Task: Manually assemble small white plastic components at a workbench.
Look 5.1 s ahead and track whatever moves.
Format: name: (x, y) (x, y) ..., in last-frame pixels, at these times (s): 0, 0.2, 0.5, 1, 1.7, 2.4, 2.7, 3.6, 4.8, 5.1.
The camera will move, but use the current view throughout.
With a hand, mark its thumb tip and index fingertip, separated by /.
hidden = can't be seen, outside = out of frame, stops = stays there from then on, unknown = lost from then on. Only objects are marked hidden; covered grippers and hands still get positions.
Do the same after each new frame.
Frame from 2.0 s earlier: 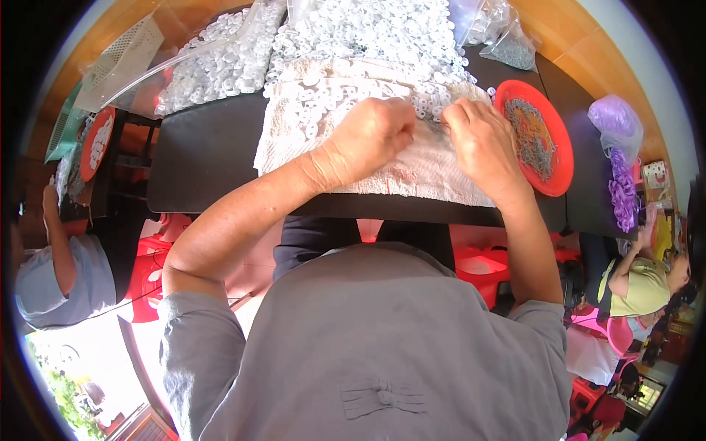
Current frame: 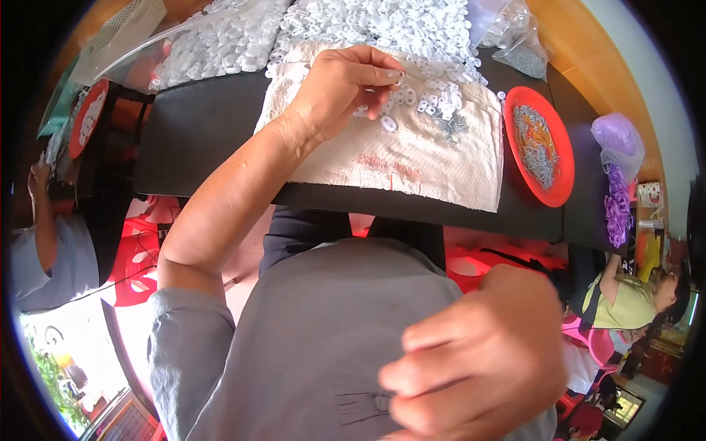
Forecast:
left hand: (384, 76)/(390, 76) (403, 74)/(406, 77) (399, 76)/(400, 80) (403, 81)/(404, 84) (396, 73)/(399, 76) (402, 78)/(401, 79) (402, 84)/(400, 83) (398, 86)/(395, 90) (397, 80)/(394, 85) (386, 59)/(383, 64)
right hand: (450, 422)/(417, 425) (506, 197)/(500, 194) (463, 139)/(453, 131) (448, 129)/(445, 122) (421, 83)/(410, 71) (423, 85)/(416, 77) (416, 86)/(407, 80) (416, 89)/(413, 79) (411, 83)/(406, 85) (414, 78)/(412, 81)

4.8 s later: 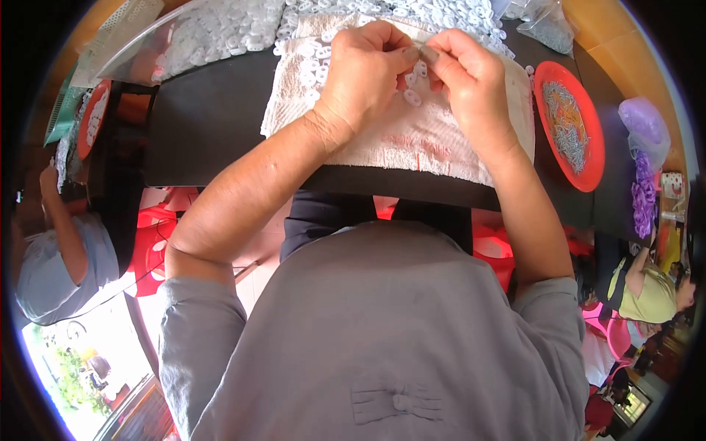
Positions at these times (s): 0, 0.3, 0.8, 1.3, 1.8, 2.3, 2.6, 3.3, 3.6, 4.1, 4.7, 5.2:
white oval plastic cap: (413, 97) (413, 97) (422, 101) (417, 112) (442, 43) (428, 34) (429, 37) (438, 56) (437, 60) (428, 62) hidden hidden
left hand: (415, 52)/(412, 58) (401, 30)/(399, 36) (403, 28)/(400, 34) (407, 32)/(405, 40) (411, 37)/(410, 47) (411, 39)/(412, 47) (423, 44)/(418, 47) (444, 81)/(437, 51) (445, 86)/(437, 61) (443, 77)/(428, 58) outside (449, 103)/(458, 101)
right hand: (431, 55)/(425, 57) (433, 49)/(432, 53) (424, 89)/(429, 86) (433, 105)/(425, 100) (442, 46)/(439, 46) (437, 38)/(430, 36) (440, 38)/(430, 38) (446, 48)/(437, 65) (445, 53)/(437, 73) (441, 52)/(435, 72) (429, 184)/(428, 171) (504, 115)/(487, 91)

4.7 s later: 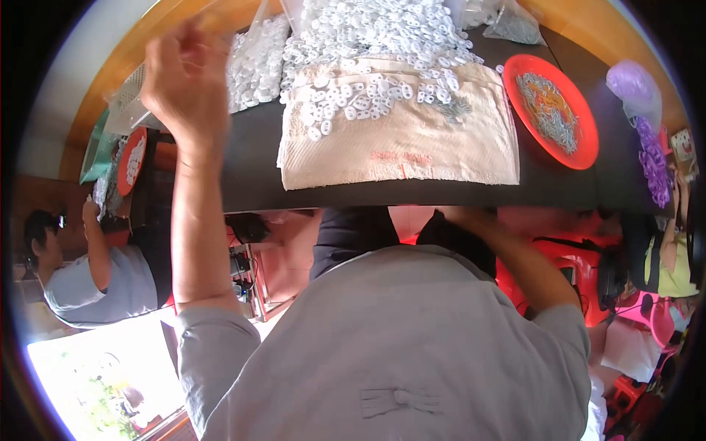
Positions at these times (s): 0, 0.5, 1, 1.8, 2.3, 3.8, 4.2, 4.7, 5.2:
thin metal pins: hidden hidden hidden hidden hidden (416, 96) (396, 80) (387, 78) (405, 64)
left hand: (230, 34)/(216, 27) (422, 116)/(429, 113) (442, 127)/(449, 123) (424, 119)/(422, 115) (425, 127)/(422, 116) (408, 90)/(412, 100) (391, 78)/(398, 90) (377, 79)/(385, 88) (391, 105)/(380, 98)
right hand: (437, 199)/(436, 187) (477, 114)/(462, 98) (471, 159)/(469, 145) (492, 204)/(488, 185) (502, 258)/(496, 251) (428, 104)/(421, 91) (409, 81)/(410, 78) (394, 80)/(394, 81) (415, 66)/(411, 65)

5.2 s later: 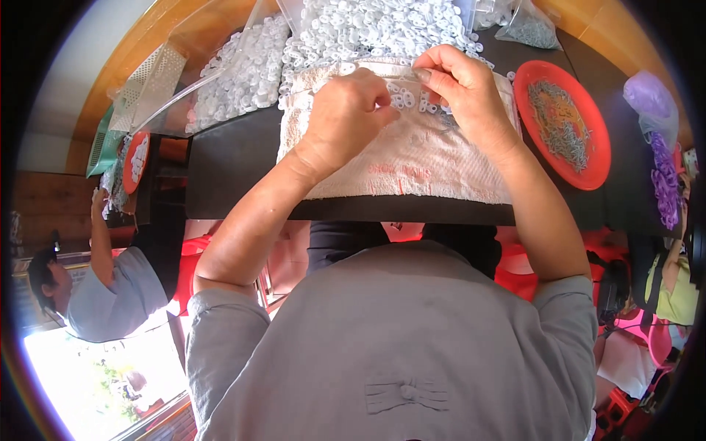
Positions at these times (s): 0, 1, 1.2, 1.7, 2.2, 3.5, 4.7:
small white plastic base: hidden (412, 88) (401, 87) (399, 85) (392, 81) (391, 92) hidden
left hand: (395, 113)/(384, 106) (413, 96)/(409, 98) (401, 86)/(399, 89) (398, 85)/(400, 88) (387, 81)/(392, 83) (389, 88)/(388, 93) (387, 76)/(387, 81)
right hand: (423, 74)/(418, 72) (416, 80)/(414, 76) (413, 82)/(411, 78) (413, 80)/(410, 78) (411, 79)/(410, 77) (399, 90)/(399, 94) (414, 73)/(411, 78)

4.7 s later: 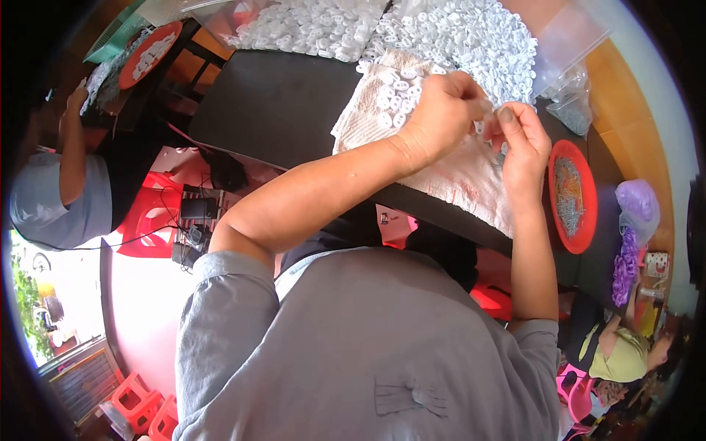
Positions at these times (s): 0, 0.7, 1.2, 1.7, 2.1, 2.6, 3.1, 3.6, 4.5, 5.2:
white oval plastic cap: hidden hidden (465, 95) (477, 104) (480, 113) (481, 119) (481, 119) (470, 134) (459, 137) hidden
small white plastic base: hidden (389, 80) (444, 92) (468, 106) (477, 118) (477, 120) (477, 125) (469, 137) (459, 139) hidden
left hand: (488, 102)/(484, 105) (387, 79)/(386, 85) (441, 92)/(439, 97) (466, 105)/(462, 111) (481, 120)/(477, 103) (479, 140)/(483, 113) (483, 143)/(484, 112) (476, 154)/(475, 137) (471, 164)/(461, 144) (448, 62)/(454, 46)
right hand: (504, 111)/(497, 113) (417, 121)/(411, 117) (471, 94)/(468, 92) (485, 105)/(480, 104) (494, 110)/(486, 110) (494, 118)/(478, 125) (493, 116)/(478, 125) (481, 130)/(471, 142) (473, 135)/(465, 145) (503, 164)/(502, 162)

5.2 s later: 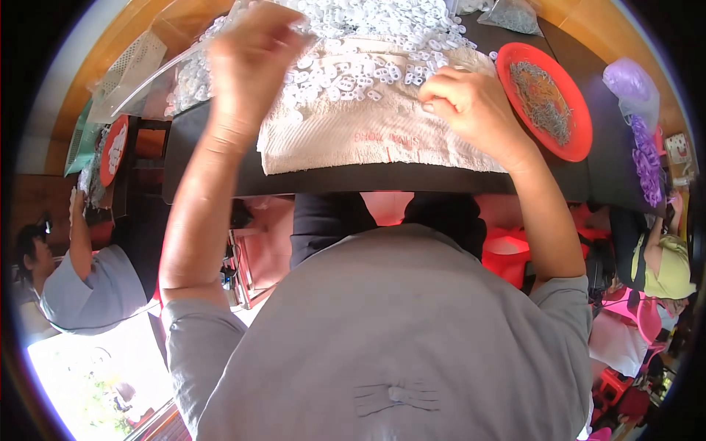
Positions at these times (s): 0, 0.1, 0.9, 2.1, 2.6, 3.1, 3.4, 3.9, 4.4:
small white plastic base: hidden hidden hidden hidden (387, 61) (375, 53) (367, 52) stops
left hand: (305, 38)/(301, 22) (382, 100)/(378, 87) (377, 80)/(382, 87) (380, 82)/(376, 79) (387, 59)/(383, 57) (376, 54)/(372, 59) (364, 52)/(367, 56) (368, 54)/(370, 57) (369, 59)/(369, 63)
right hand: (437, 98)/(434, 96) (429, 97)/(424, 95) (400, 84)/(397, 76) (397, 41)/(395, 41) (394, 46)/(387, 50) (385, 45)/(384, 46) (386, 49)/(381, 47) (385, 52)/(383, 52) (385, 52)/(385, 53)

